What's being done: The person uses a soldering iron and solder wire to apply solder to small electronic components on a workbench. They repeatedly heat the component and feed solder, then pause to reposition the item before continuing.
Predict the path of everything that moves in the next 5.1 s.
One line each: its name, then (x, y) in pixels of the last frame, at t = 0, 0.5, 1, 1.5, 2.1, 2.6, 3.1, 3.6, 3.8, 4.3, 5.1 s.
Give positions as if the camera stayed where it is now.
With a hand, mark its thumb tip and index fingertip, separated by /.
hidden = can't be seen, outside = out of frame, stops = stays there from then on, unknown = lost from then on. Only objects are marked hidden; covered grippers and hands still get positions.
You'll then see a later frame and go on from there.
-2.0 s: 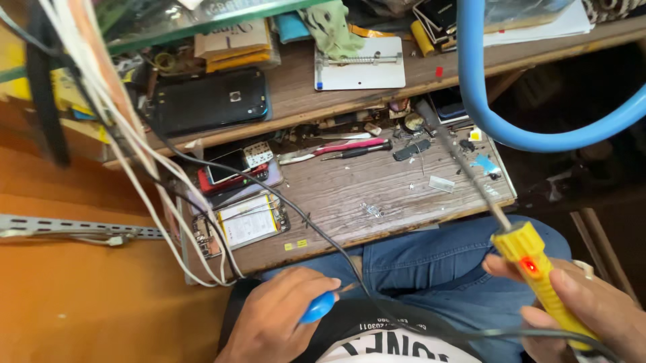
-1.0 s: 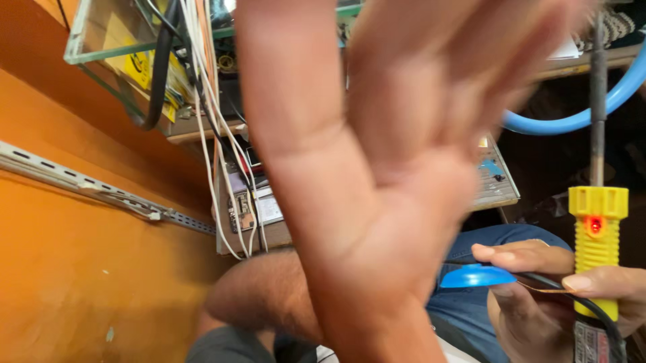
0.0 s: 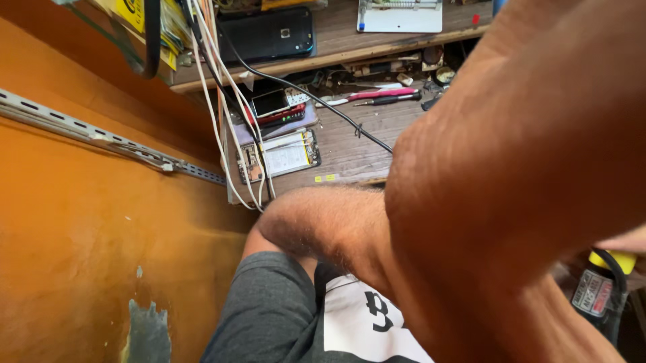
yellow soldering iron: (613, 259) (593, 227) (597, 200) (603, 171) (555, 220) (506, 275) (447, 227) (438, 232) (431, 236) (416, 223) (403, 206)
blue spool of copper solder wick: hidden hidden hidden (467, 226) (316, 243) (335, 202) (342, 197) stops
right hand: (508, 264)/(543, 256) (514, 251)/(557, 241) (515, 250)/(574, 244) (484, 237)/(556, 232) (499, 284)/(501, 254) (502, 286)/(473, 288) (455, 261)/(453, 227) (448, 262)/(449, 228) (442, 263)/(438, 228) (422, 239)/(431, 217) (407, 216)/(423, 203)

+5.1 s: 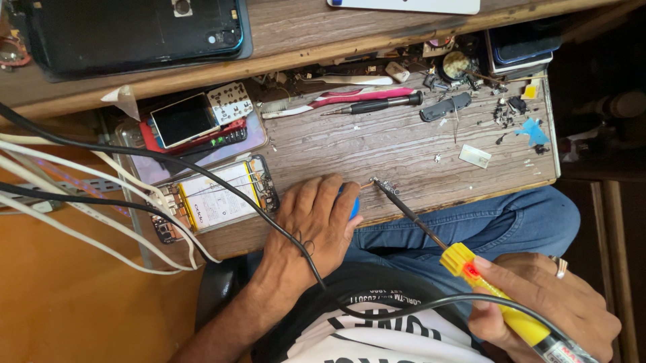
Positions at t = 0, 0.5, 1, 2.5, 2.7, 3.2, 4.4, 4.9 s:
yellow soldering iron: (458, 259) (451, 258) (448, 262) (454, 273) (455, 270) (451, 270) (465, 276) (463, 277)
blue spool of copper solder wick: (353, 206) (355, 208) (355, 214) (353, 215) (353, 216) (355, 225) (349, 216) (349, 216)
left hand: (360, 223)/(355, 186) (359, 223)/(355, 187) (361, 229)/(355, 193) (361, 230)/(353, 194) (361, 232)/(353, 194) (362, 241)/(358, 201) (358, 234)/(350, 193) (358, 233)/(352, 193)
right hand: (471, 288)/(489, 257) (459, 286)/(484, 253) (452, 304)/(473, 262) (468, 301)/(478, 271) (472, 287)/(482, 262) (458, 295)/(474, 264) (481, 307)/(488, 276) (483, 300)/(487, 272)

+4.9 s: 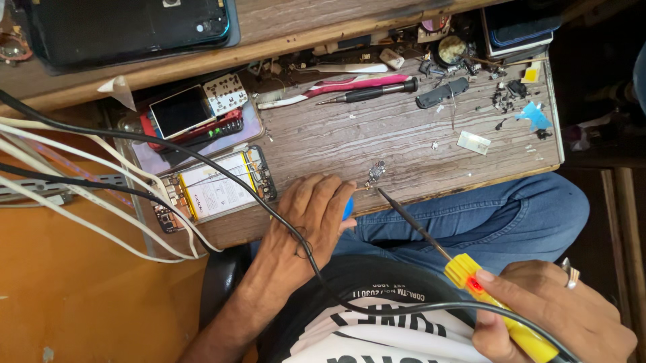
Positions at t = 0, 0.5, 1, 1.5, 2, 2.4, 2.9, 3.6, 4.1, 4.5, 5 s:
yellow soldering iron: (462, 270) (452, 263) (437, 265) (428, 276) (438, 279) (461, 277) (496, 272) (487, 278) (464, 276) (455, 273) (449, 267)
blue spool of copper solder wick: (347, 208) (347, 207) (344, 207) (348, 213) (359, 225) (355, 231) (376, 202) (344, 214) stops
small circuit board: (376, 173) (376, 173) (376, 173) (376, 173) (376, 173) (376, 173) (385, 187) (361, 197) stops
left hand: (357, 225)/(350, 184) (356, 225)/(351, 183) (351, 222)/(348, 183) (352, 228)/(351, 193) (364, 243)/(365, 203) (356, 250)/(361, 208) (388, 222)/(375, 166) (357, 229)/(350, 188) (351, 234)/(342, 193) stops
right hand: (483, 294)/(488, 266) (463, 280)/(474, 256) (426, 292)/(446, 261) (423, 309)/(439, 281) (435, 318)/(452, 286) (475, 305)/(488, 283) (515, 331)/(497, 270) (520, 323)/(513, 277) (498, 318)/(493, 277) (476, 314)/(476, 274) (465, 301)/(472, 263)

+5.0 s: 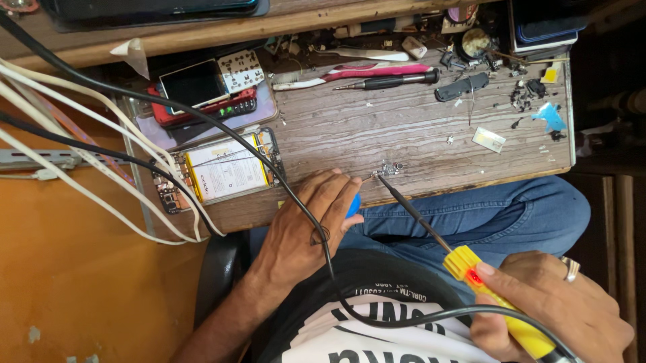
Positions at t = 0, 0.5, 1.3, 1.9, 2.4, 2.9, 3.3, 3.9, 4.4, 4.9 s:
yellow soldering iron: (461, 262) (456, 258) (450, 256) (455, 271) (450, 273) (461, 287) (476, 284) (470, 284) (461, 278) (460, 277)
blue spool of copper solder wick: (352, 206) (354, 209) (356, 216) (362, 229) (360, 237) (361, 239) (358, 230) (361, 227) stops
left hand: (360, 222)/(357, 180) (361, 227)/(359, 182) (362, 235)/(362, 194) (363, 250)/(368, 211) (363, 259)/(368, 216) (364, 259)/(371, 218) (363, 250)/(367, 209) (365, 244)/(368, 204) stops
right hand: (477, 297)/(486, 259) (461, 286)/(482, 254) (447, 289)/(470, 254) (462, 306)/(474, 264) (459, 300)/(469, 273) (484, 308)/(485, 277) (516, 333)/(506, 295) (508, 323)/(499, 290) (483, 305)/(485, 282) (481, 301)/(483, 279)

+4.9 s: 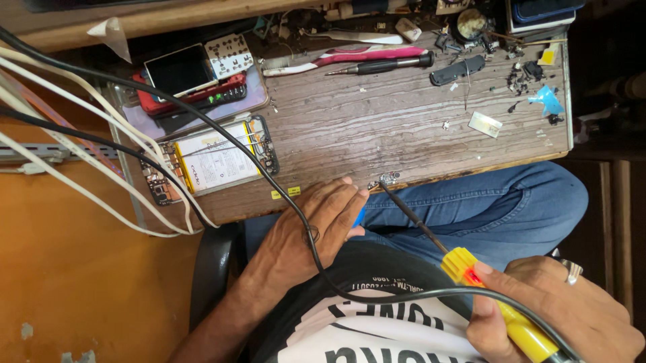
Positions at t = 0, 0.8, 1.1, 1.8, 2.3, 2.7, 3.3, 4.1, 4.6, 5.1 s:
yellow soldering iron: (459, 264) (455, 260) (453, 260) (512, 288) (512, 278) (491, 281) (484, 283) (478, 271) (467, 271) (466, 270)
left hand: (363, 233)/(365, 194) (363, 240)/(365, 199) (363, 242)/(364, 202) (367, 224)/(368, 180) (362, 227)/(361, 183) (363, 236)/(364, 193) (361, 235)/(360, 193) stops
right hand: (480, 288)/(482, 266) (469, 284)/(477, 260) (472, 294)/(477, 263) (525, 332)/(542, 297) (524, 313)/(530, 288) (512, 317)/(520, 290) (524, 338)/(511, 286) (520, 324)/(501, 276) (506, 296)/(497, 258) (506, 309)/(495, 272)

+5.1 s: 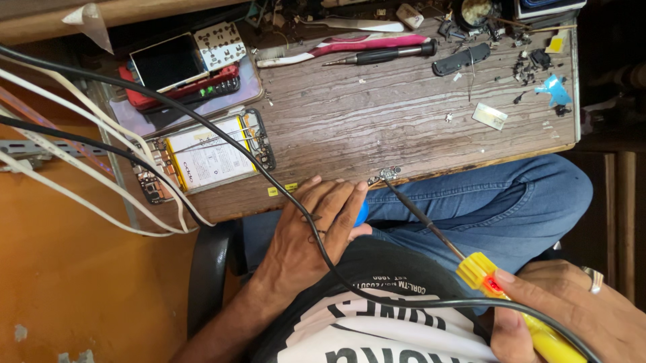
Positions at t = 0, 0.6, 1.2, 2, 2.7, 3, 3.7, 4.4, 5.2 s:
yellow soldering iron: (476, 269) (486, 265) (484, 264) (471, 255) (465, 259) (457, 257) (459, 255) (456, 254) (498, 290)
blue spool of copper solder wick: (361, 214) (361, 209) (361, 210) (362, 209) (361, 211) (362, 213) (362, 214) (363, 215) (373, 220)
right hand: (519, 310)/(507, 272) (514, 292)/(516, 270) (508, 295)/(517, 274) (486, 284)/(499, 257) (478, 278)/(493, 258) (469, 280)/(480, 257) (468, 281)/(481, 255) (469, 297)/(481, 266) (516, 299)/(515, 278)

